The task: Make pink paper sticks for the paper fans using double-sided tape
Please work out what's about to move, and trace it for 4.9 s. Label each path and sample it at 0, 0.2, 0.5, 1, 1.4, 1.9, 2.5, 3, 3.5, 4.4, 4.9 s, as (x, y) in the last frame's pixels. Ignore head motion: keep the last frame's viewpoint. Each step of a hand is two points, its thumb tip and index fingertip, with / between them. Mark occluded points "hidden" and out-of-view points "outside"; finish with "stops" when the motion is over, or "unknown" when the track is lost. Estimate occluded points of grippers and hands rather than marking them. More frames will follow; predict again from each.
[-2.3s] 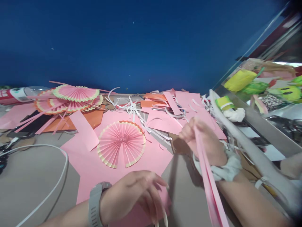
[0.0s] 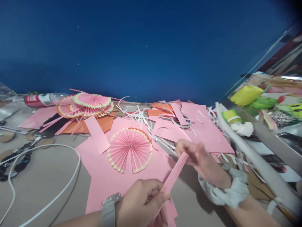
folded pink paper strip: (168, 186) (167, 189) (157, 189) (176, 191) (157, 189) (140, 178) (142, 179) (141, 182) (137, 183) (138, 169) (138, 169)
white double-sided tape roll: (181, 124) (181, 124) (181, 124) (181, 124) (181, 124) (181, 124) (181, 124) (183, 120) (191, 109) (143, 192) (141, 192)
pink pleated paper fan with yellow rim: (130, 149) (130, 149) (130, 149) (130, 149) (130, 132) stops
left hand: (169, 189)/(169, 206) (168, 199)/(164, 209) unknown
right hand: (192, 141)/(189, 156) (173, 154)/(179, 163) (173, 160)/(172, 162) (175, 155)/(179, 161) (161, 151)/(166, 156) (146, 154)/(140, 151) (150, 174)/(143, 154) (180, 123)/(180, 123) (207, 107)/(198, 113) (153, 188)/(144, 172) (151, 204)/(144, 202)

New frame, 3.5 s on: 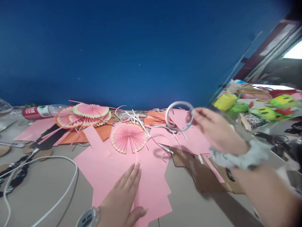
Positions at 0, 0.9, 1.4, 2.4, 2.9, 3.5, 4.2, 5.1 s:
folded pink paper strip: (137, 186) (137, 171) (137, 171) (137, 171) (137, 171) (137, 171) (137, 192) (135, 190)
white double-sided tape roll: (179, 117) (142, 190) (141, 189) (162, 169) (179, 174) (172, 169) (140, 171) (139, 172)
left hand: (143, 203)/(142, 170) (142, 209)/(152, 212) unknown
right hand: (191, 115)/(185, 119) (151, 188)/(143, 173) (150, 202)/(144, 199) (172, 175)/(169, 181) (158, 177)/(155, 178) (162, 208)/(169, 211) (137, 196)/(141, 194) (135, 194)/(139, 192)

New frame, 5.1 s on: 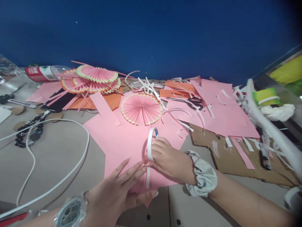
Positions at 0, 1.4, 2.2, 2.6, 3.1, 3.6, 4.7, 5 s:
folded pink paper strip: (147, 161) (148, 162) (148, 162) (149, 160) (152, 164) (154, 162) (155, 166) (155, 165)
white double-sided tape roll: (152, 144) (155, 144) (154, 144) (173, 141) (167, 138) (167, 138) (165, 135) (172, 130)
left hand: (137, 198)/(163, 193) (138, 213)/(148, 181) outside/(148, 183) outside/(149, 183) (138, 203)/(157, 189) (141, 206)/(156, 178) (149, 219)/(162, 164) outside/(157, 170)
right hand: (146, 164)/(149, 162) (146, 161)/(151, 160) (146, 161)/(150, 159) (152, 151)/(155, 151) (148, 150)/(154, 148) (148, 149)/(153, 145) (148, 146)/(151, 142) (153, 143)/(154, 137)

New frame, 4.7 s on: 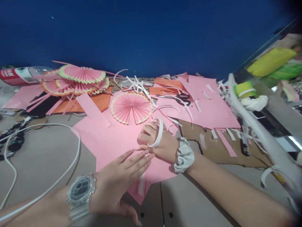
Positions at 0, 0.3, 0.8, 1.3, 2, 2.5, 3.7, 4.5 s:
folded pink paper strip: (144, 165) (144, 163) (143, 164) (142, 168) (140, 172) (138, 174) (137, 170) (136, 172)
white double-sided tape roll: (155, 133) (161, 127) (157, 127) (158, 127) (156, 125) (159, 123) (158, 123) (154, 120)
left hand: (142, 217)/(153, 162) outside/(149, 168) (133, 223)/(149, 173) (134, 217)/(149, 161) (132, 221)/(147, 166) (141, 207)/(150, 158) (138, 210)/(150, 154) (154, 137)/(159, 146)
right hand: (139, 145)/(142, 141) (143, 142)/(145, 136) (140, 142)/(137, 131) (140, 142)/(136, 131) (139, 142)/(136, 128) (141, 136)/(137, 124) (141, 136)/(136, 124) (166, 130)/(146, 134)

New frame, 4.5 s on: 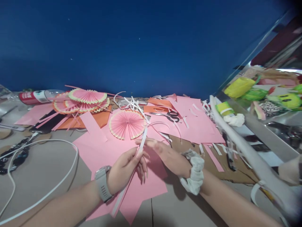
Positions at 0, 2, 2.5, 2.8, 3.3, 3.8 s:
folded pink paper strip: (126, 184) (118, 189) stops
black-handled scissors: (170, 116) (176, 163) (173, 159) (173, 161) stops
right hand: (151, 145)/(137, 149) (184, 167)/(183, 171) (178, 164)/(178, 167) unknown

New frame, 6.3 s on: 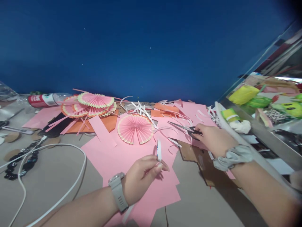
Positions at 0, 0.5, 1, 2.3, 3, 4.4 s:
folded pink paper strip: (132, 207) (132, 205) (131, 207) (173, 143) (170, 150) (172, 152)
white double-sided tape roll: (159, 151) (160, 152) (164, 159) (176, 130) stops
black-handled scissors: (190, 131) (176, 127) (185, 132) stops
left hand: (162, 162)/(171, 173) (162, 165)/(171, 179) (164, 168)/(171, 181) (154, 155)/(158, 166) (153, 156)/(154, 166) (152, 158)/(159, 165)
right hand: (193, 132)/(195, 133) (179, 127)/(179, 134) (155, 157)/(167, 160) unknown

